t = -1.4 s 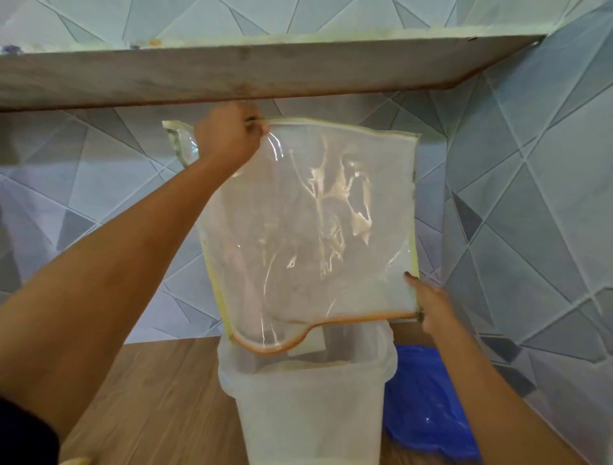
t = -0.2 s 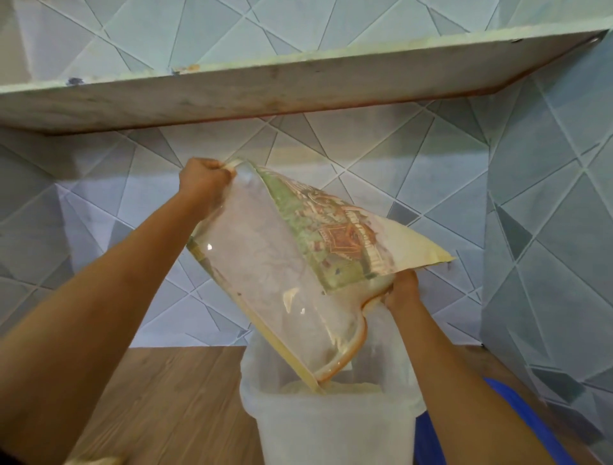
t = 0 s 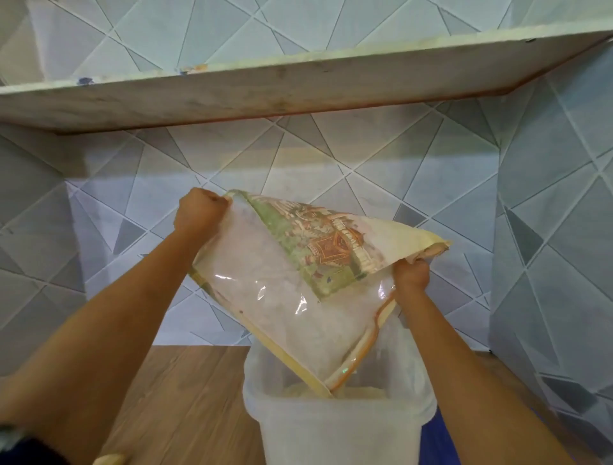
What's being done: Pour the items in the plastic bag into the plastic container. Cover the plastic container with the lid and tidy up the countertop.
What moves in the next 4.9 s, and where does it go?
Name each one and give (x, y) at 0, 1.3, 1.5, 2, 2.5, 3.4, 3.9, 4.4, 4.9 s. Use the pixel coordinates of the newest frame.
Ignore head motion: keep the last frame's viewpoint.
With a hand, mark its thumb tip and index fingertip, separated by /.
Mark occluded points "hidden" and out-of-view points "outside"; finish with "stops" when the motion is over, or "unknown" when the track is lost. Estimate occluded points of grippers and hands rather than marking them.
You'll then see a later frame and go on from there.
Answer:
printed plastic zip bag: (302, 278) (155, 311) (147, 359) (161, 426) (168, 433) (173, 434) stops
blue container lid: (439, 443) (439, 443) (439, 443) (439, 443) (439, 443) (439, 443) (439, 443) (509, 454) (506, 432)
left hand: (228, 196)/(230, 205) (35, 285)/(21, 298) (30, 349)/(34, 348) (75, 404)/(99, 388) (71, 442)/(88, 425) outside/(137, 457) outside outside/(439, 438) (461, 423)/(452, 421)
right hand: (402, 257)/(402, 261) (244, 230)/(256, 227) (228, 279)/(247, 275) (230, 347)/(250, 341) (230, 368)/(250, 368) outside/(236, 464) unknown

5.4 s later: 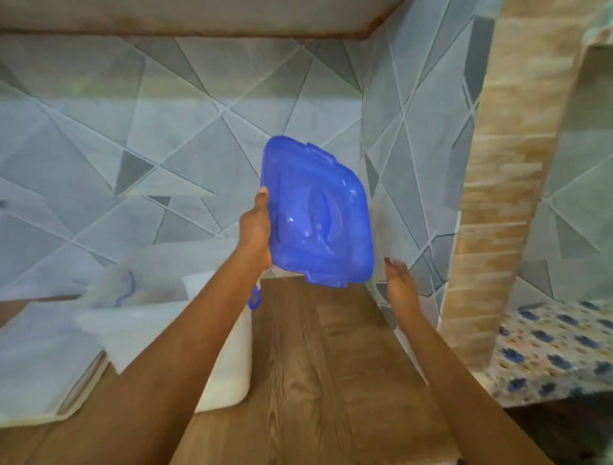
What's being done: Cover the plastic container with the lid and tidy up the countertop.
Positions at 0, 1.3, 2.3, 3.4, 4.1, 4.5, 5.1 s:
translucent plastic container: (163, 321) (163, 321) (182, 346) (191, 350) (196, 322) (207, 291) (211, 281)
blue container lid: (316, 213) (189, 265) (191, 269) (200, 270) (199, 252) (209, 233) (210, 226)
left hand: (269, 189)/(284, 204) (143, 308)/(167, 273) (108, 269)/(119, 296) (119, 256)/(109, 265) (141, 260)/(149, 255) (163, 235)/(168, 234) (168, 228)/(173, 225)
right hand: (381, 257)/(390, 260) (263, 256)/(274, 256) (224, 258)/(214, 260) (224, 246)/(245, 247) (205, 253)/(218, 249) (216, 233)/(224, 230) (216, 226)/(227, 223)

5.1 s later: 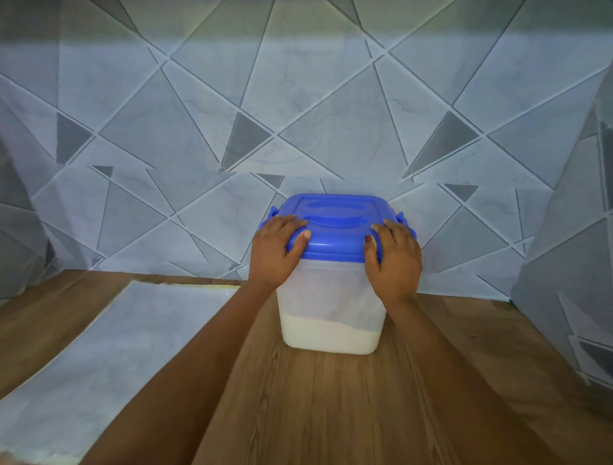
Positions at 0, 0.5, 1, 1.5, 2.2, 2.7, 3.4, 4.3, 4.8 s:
printed plastic zip bag: (120, 357) (120, 357) (120, 369) (142, 369) (45, 311) outside outside outside outside
translucent plastic container: (331, 297) (346, 289) stops
blue container lid: (335, 222) (356, 221) stops
left hand: (306, 232)/(304, 224) (117, 347)/(115, 316) (44, 348)/(39, 340) (85, 333)/(85, 338) outside outside outside outside outside
right hand: (371, 236)/(377, 229) (210, 343)/(230, 321) (186, 347)/(225, 336) (201, 350)/(235, 343) (145, 265)/(139, 273) (90, 269)/(91, 250) (48, 270)/outside outside/(97, 293) outside

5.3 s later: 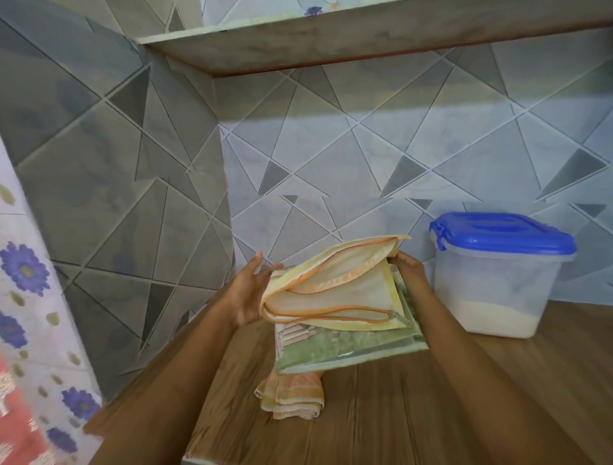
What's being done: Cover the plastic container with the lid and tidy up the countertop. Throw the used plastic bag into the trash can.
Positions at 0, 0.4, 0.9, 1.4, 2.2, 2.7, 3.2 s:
printed plastic zip bag: (340, 307) (330, 304) (311, 343) outside outside outside outside
left hand: (264, 257)/(292, 269) (289, 296)/(294, 294) (268, 335)/(278, 335) outside outside outside outside
right hand: (391, 257)/(382, 253) (397, 260)/(366, 274) (347, 333)/(345, 332) outside outside outside outside

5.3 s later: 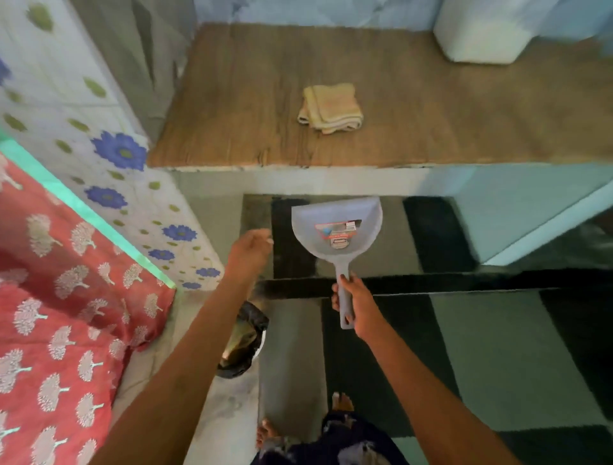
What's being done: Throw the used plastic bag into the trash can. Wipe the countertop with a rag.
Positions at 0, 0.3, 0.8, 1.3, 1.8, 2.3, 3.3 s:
gray plastic dustpan: (337, 233) (435, 205) (479, 163) (436, 148) (429, 152) (503, 151) (511, 157)
yellow-orange rag: (330, 107) (330, 107) (326, 108) (315, 118) (227, 146) (414, 147) (360, 132)
left hand: (269, 244)/(273, 236) (353, 174)/(354, 170) (380, 109)/(357, 111) (345, 101)/(337, 93) (263, 122)/(247, 120) (447, 137)/(442, 122) (396, 118)/(391, 99)
right hand: (339, 278)/(336, 279) (407, 252)/(404, 263) (441, 219)/(441, 227) (422, 211)/(416, 213) (411, 212)/(409, 217) (459, 215)/(456, 221) (458, 219)/(456, 225)

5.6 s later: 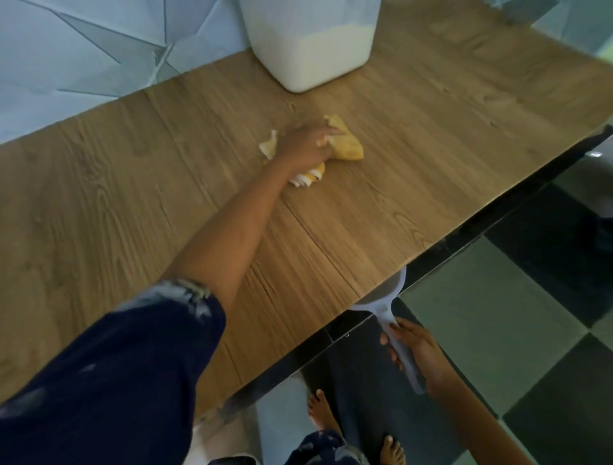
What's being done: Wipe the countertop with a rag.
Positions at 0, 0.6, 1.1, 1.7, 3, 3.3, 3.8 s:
gray plastic dustpan: (381, 290) (386, 287) (414, 290) (439, 285) (479, 250) (499, 223) (562, 179)
yellow-orange rag: (314, 151) (208, 185) (396, 249) (351, 264) (487, 200) (375, 124) (517, 112)
left hand: (324, 151)/(327, 138) (231, 165)/(224, 159) (418, 252)/(421, 222) (370, 251)/(349, 226) (501, 198)/(519, 171) (393, 117)/(388, 102) (531, 113)/(540, 94)
right hand: (388, 324)/(380, 333) (411, 324)/(406, 331) (440, 333)/(444, 343) (469, 329)/(471, 339) (496, 282)/(491, 290) (535, 268)/(525, 270) (590, 217)/(585, 220)

